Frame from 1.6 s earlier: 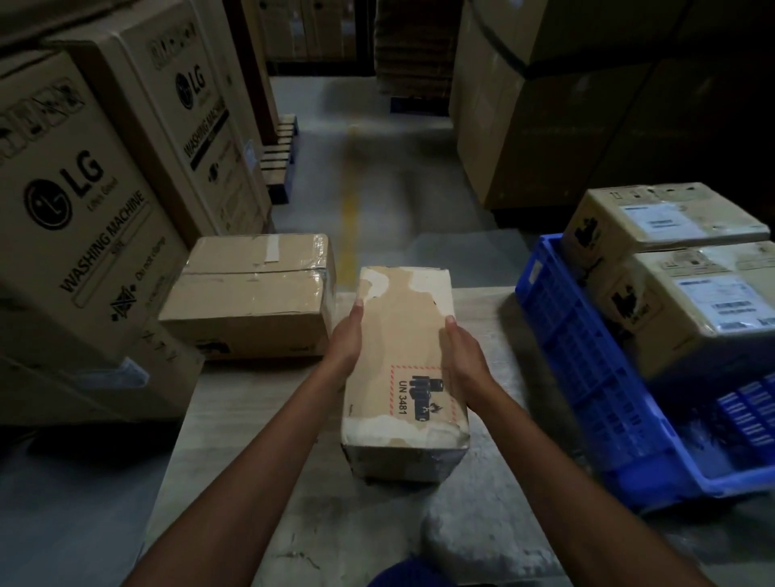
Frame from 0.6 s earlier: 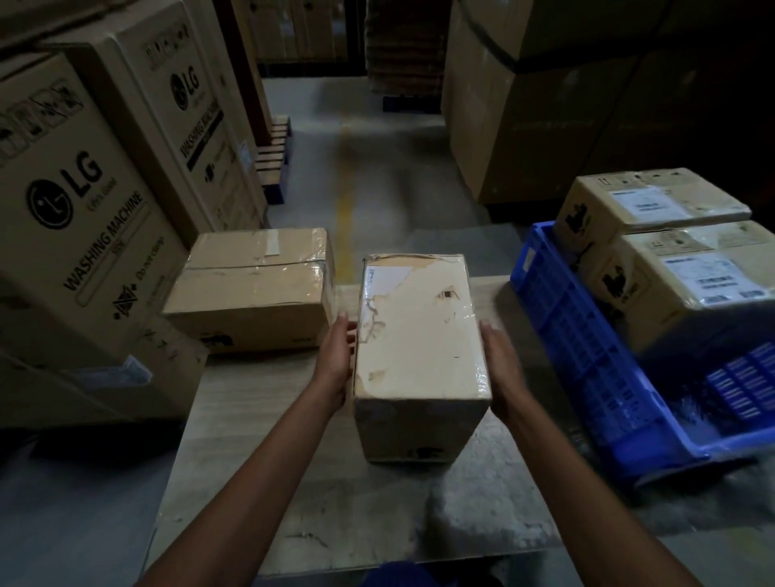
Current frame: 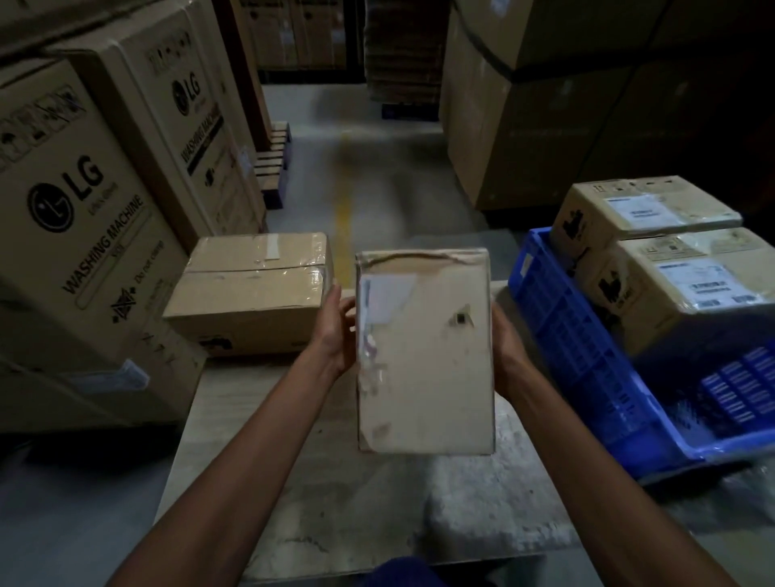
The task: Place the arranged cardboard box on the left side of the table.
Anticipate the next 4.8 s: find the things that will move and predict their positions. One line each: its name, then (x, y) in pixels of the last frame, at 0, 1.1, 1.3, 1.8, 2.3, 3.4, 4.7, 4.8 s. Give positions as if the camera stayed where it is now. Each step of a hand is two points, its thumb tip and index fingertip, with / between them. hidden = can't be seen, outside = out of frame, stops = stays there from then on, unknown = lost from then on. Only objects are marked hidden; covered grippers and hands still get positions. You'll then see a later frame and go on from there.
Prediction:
cardboard box with PICO logo and torn patches: (425, 351) (422, 358) (420, 358) (420, 362) (421, 358) (429, 365) (427, 409) (430, 412)
left hand: (341, 276)/(376, 300) (410, 405)/(407, 376) (409, 402)/(404, 378) (412, 350)/(409, 345) (409, 316)/(406, 319) (365, 316)/(399, 328) (416, 454)/(366, 416) (445, 469)/(376, 428)
right hand: (478, 292)/(456, 314) (434, 412)/(433, 386) (429, 403)/(435, 388) (423, 372)/(427, 355) (426, 334)/(435, 335) (445, 329)/(457, 312) (490, 372)/(518, 339) (486, 379)/(502, 348)

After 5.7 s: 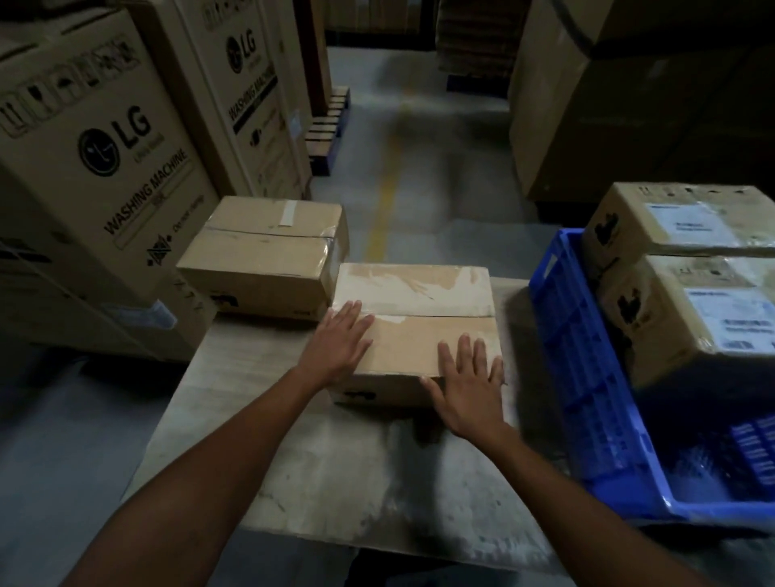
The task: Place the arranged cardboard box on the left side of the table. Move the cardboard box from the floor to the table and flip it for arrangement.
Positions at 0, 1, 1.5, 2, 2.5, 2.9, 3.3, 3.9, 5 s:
cardboard box with PICO logo and torn patches: (415, 332) (409, 264) (403, 262) stops
left hand: (371, 336)/(370, 313) (355, 284)/(344, 265) (370, 261)/(363, 240) (602, 389)/(610, 329) unknown
right hand: (426, 374)/(445, 339) (409, 280)/(429, 262) (410, 275)/(434, 250) (598, 397)/(686, 367) unknown

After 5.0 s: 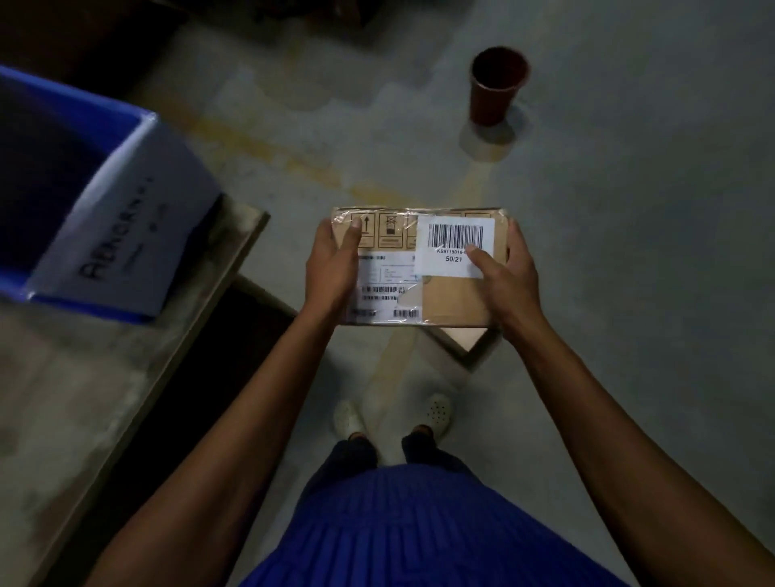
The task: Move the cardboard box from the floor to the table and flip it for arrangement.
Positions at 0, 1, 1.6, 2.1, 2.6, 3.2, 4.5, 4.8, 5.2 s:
taped cardboard box with barcode labels: (419, 266) outside outside outside outside outside (14, 449) (27, 455) (35, 453)
left hand: (356, 220)/(354, 223) outside outside outside outside outside outside outside outside
right hand: (470, 247)/(498, 217) outside outside outside outside outside outside outside outside

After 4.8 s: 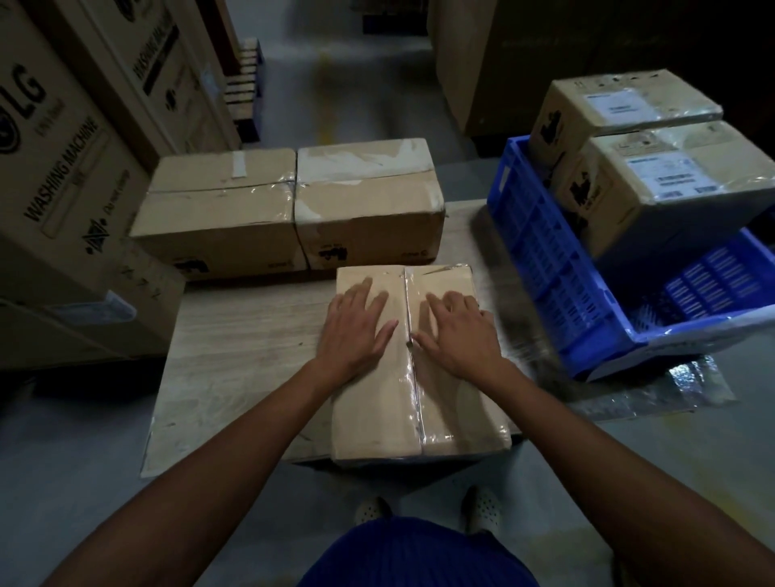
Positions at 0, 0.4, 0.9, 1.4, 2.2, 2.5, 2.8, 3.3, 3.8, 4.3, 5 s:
taped cardboard box with barcode labels: (414, 361) (414, 362) (416, 364) (394, 309) (386, 337) (389, 330) (388, 334) (388, 329) (386, 325) (389, 326) (388, 364)
left hand: (393, 319)/(382, 295) (391, 319)/(382, 286) (338, 283)/(358, 294) (301, 242)/(310, 242) (349, 346)/(343, 301) (373, 369)/(358, 322) (363, 324)/(354, 302) (368, 326)/(355, 300) (383, 308)/(366, 261) (310, 254)/(303, 243) (278, 312)/(298, 317)
right hand: (414, 330)/(430, 295) (412, 330)/(428, 293) (461, 288)/(481, 283) (484, 244)/(479, 254) (428, 343)/(435, 301) (425, 381)/(419, 316) (419, 330)/(415, 305) (402, 328)/(405, 296) (393, 308)/(405, 269) (451, 264)/(475, 241) (496, 309)/(474, 326)

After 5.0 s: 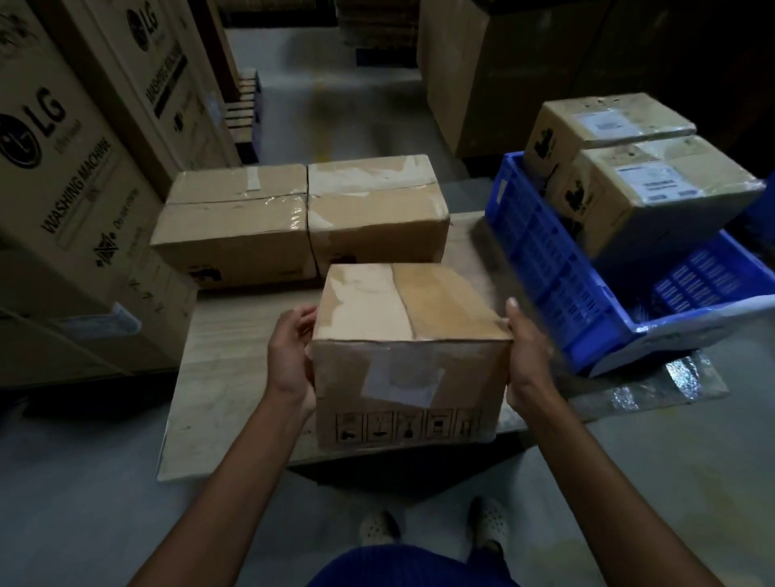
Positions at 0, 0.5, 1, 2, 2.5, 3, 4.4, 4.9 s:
taped cardboard box with barcode labels: (411, 353) (393, 349) (393, 349) (394, 350) (393, 350) (395, 353) (401, 364) (407, 305)
left hand: (308, 305)/(325, 311) (337, 388)/(319, 362) (389, 414)/(377, 372) (385, 363)/(369, 323) (387, 350)/(374, 308) (392, 327)/(376, 288) (341, 263)/(329, 270) (325, 244)/(320, 241)
right hand: (509, 300)/(489, 318) (465, 381)/(468, 374) (411, 409)/(412, 374) (400, 371)/(402, 338) (387, 353)/(401, 314) (400, 323)/(411, 305) (432, 268)/(462, 260) (486, 234)/(498, 241)

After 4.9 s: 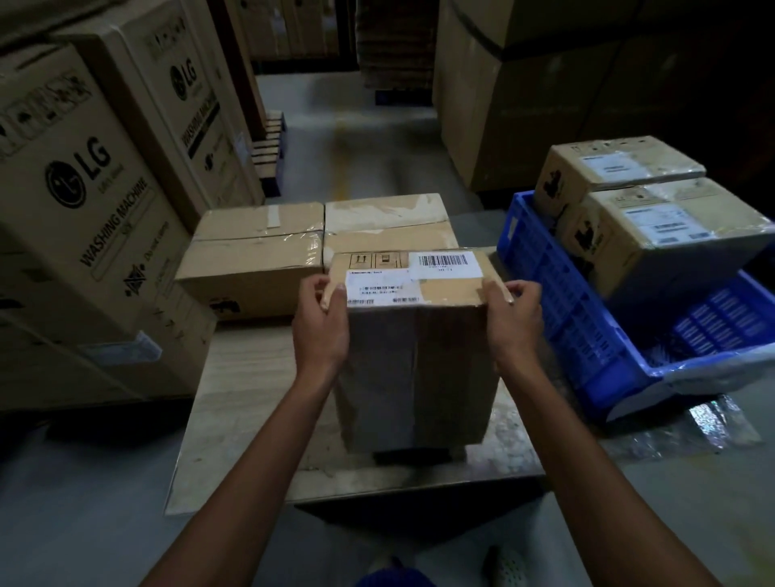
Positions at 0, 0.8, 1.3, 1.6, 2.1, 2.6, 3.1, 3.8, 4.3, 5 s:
taped cardboard box with barcode labels: (415, 345) (417, 359) (413, 359) (414, 357) (416, 358) (414, 357) (415, 361) (459, 377) (481, 377) (478, 377)
left hand: (337, 285)/(333, 281) (408, 377)/(396, 341) (407, 344)/(399, 305) (411, 345)/(400, 307) (411, 324)/(404, 284) (402, 324)/(389, 275) (363, 303)/(341, 279) (421, 360)/(419, 344) (447, 396)/(448, 367) (474, 376)/(471, 338)
right hand: (492, 277)/(505, 283) (432, 365)/(440, 340) (425, 340)/(435, 311) (419, 338)/(426, 312) (415, 327)/(421, 288) (439, 336)/(441, 286) (478, 319)/(468, 315) (413, 440)/(403, 397) (473, 406)/(475, 391) (478, 382)/(485, 354)

